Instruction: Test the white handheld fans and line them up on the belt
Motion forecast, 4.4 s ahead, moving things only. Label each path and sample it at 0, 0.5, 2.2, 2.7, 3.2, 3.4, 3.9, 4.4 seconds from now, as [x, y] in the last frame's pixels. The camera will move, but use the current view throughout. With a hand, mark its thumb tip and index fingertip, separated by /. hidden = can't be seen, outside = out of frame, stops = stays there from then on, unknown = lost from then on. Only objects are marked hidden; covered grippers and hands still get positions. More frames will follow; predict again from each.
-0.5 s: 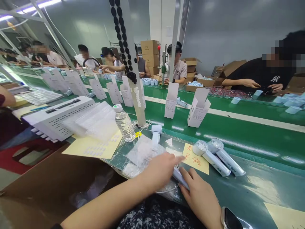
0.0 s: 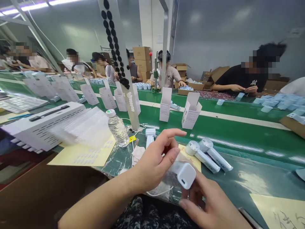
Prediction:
pale blue handheld fan: [184, 174] [184, 155] hidden hidden hidden hidden hidden hidden
pale blue handheld fan: [202, 156] [202, 156] [202, 156] [198, 155] [186, 166] [175, 169] [180, 161] hidden
clear bubble wrap bag: [173, 173] [177, 158] hidden hidden hidden hidden hidden hidden
clear bubble wrap bag: hidden hidden [85, 134] [87, 127] [152, 152] [144, 155] [164, 141] hidden
left hand: [177, 151]/[187, 137] [195, 185]/[212, 184] [74, 147]/[65, 147] [74, 124]/[68, 128] [173, 168]/[173, 169] [160, 153]/[166, 150] [176, 168]/[187, 160] [184, 175]/[195, 174]
right hand: [181, 203]/[174, 169] [191, 157]/[185, 150] [199, 109]/[204, 112] [202, 168]/[202, 158] [189, 185]/[188, 172] [181, 185]/[179, 172] [187, 171]/[181, 174] [170, 163]/[159, 152]

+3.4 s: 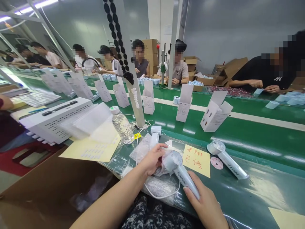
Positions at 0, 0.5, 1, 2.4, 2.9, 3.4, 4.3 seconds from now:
pale blue handheld fan: [180, 172] [185, 167] hidden [184, 102] hidden hidden hidden
pale blue handheld fan: [226, 158] [226, 158] [226, 158] [226, 158] [226, 158] [220, 156] [194, 161]
clear bubble wrap bag: [148, 153] [169, 142] hidden [192, 104] hidden hidden hidden
clear bubble wrap bag: hidden hidden hidden [103, 135] [81, 121] [155, 145] [171, 136]
left hand: [164, 152]/[171, 149] [181, 173]/[194, 165] [191, 186]/[204, 186] [100, 142]/[105, 146] [77, 123]/[82, 124] [167, 157]/[172, 158] [177, 167]/[190, 160]
right hand: [186, 187]/[183, 174] [194, 177]/[186, 177] [174, 166]/[163, 153] [194, 95]/[199, 93] [191, 107]/[196, 105] [224, 167]/[227, 168] [193, 171]/[190, 164]

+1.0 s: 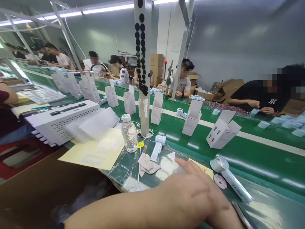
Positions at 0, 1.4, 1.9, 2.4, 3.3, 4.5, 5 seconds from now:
pale blue handheld fan: [230, 177] [230, 177] [230, 177] [226, 173] [202, 177] [172, 116] [174, 101]
clear bubble wrap bag: hidden [109, 140] [93, 124] [162, 156] [178, 148] [174, 117] [178, 101]
left hand: [206, 202]/[220, 203] [105, 147]/[108, 151] [90, 126]/[93, 127] [174, 169]/[178, 170] [184, 181]/[197, 175] [143, 176]/[154, 178] [75, 171]/[81, 168]
right hand: [183, 180]/[173, 165] [200, 109]/[204, 108] [196, 120]/[201, 119] [229, 186]/[231, 187] [199, 187]/[196, 179] [184, 117]/[179, 115] [182, 102]/[182, 100]

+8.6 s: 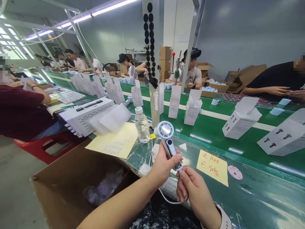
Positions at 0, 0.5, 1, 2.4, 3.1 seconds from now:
pale blue handheld fan: [169, 144] [175, 157] [188, 174] [185, 174] [209, 171]
white charging cable: [171, 202] [183, 188] stops
left hand: [182, 156]/[173, 146] [183, 170]/[179, 155] [197, 190]/[195, 168] [192, 191]/[191, 172] [189, 183]/[209, 183]
right hand: [178, 169]/[177, 182] [186, 166]/[188, 147] [188, 177]/[188, 151] [187, 178]/[188, 151] [235, 170]/[220, 155]

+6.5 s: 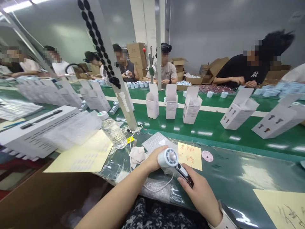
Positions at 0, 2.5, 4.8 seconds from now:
pale blue handheld fan: [175, 165] [186, 95] hidden
clear bubble wrap bag: [160, 145] [187, 95] hidden
left hand: [173, 158]/[171, 157] [128, 159]/[133, 157] [151, 153]/[151, 158]
right hand: [180, 178]/[178, 168] [189, 95]/[197, 90] unknown

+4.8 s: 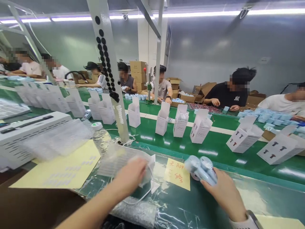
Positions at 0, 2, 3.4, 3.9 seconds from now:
clear bubble wrap bag: [125, 162] [152, 186] hidden hidden
left hand: [141, 168]/[141, 174] [138, 156]/[146, 143] [43, 154]/[56, 146] [66, 152]/[70, 156]

